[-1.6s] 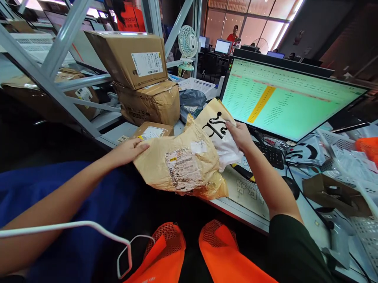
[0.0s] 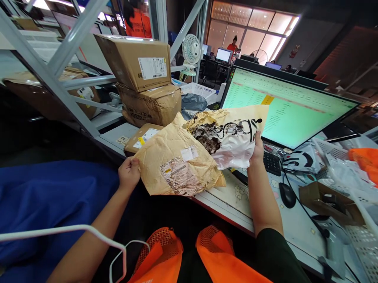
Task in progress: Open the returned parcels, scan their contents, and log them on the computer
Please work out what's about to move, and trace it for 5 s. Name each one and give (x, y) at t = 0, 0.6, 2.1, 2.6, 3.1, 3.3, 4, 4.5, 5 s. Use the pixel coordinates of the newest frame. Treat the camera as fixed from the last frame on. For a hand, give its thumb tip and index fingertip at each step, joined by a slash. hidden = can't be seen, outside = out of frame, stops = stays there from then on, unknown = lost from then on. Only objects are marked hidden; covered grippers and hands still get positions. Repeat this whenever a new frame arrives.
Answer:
tan padded mailer with shipping label: (175, 163) (180, 165) (175, 169) (179, 159) (178, 154) (177, 153) (178, 149) (181, 147) (183, 148)
stained white bag with black lettering: (229, 135) (230, 136) (234, 136) (246, 135) (242, 135) (240, 134) (242, 135) stops
left hand: (139, 157)/(138, 163) (144, 164)/(145, 167) (154, 190)/(159, 177) (170, 176)/(167, 164) (170, 169)/(167, 165) (167, 167)/(165, 163) (179, 171)/(178, 168) (179, 169)/(176, 174) (179, 170)/(176, 177)
right hand: (259, 130)/(249, 125) (259, 128)/(248, 125) (264, 128)/(251, 125) (284, 127)/(271, 122) (278, 127)/(267, 121) (273, 127)/(262, 122) (272, 127)/(259, 122) (271, 126)/(259, 121) (268, 128)/(259, 121)

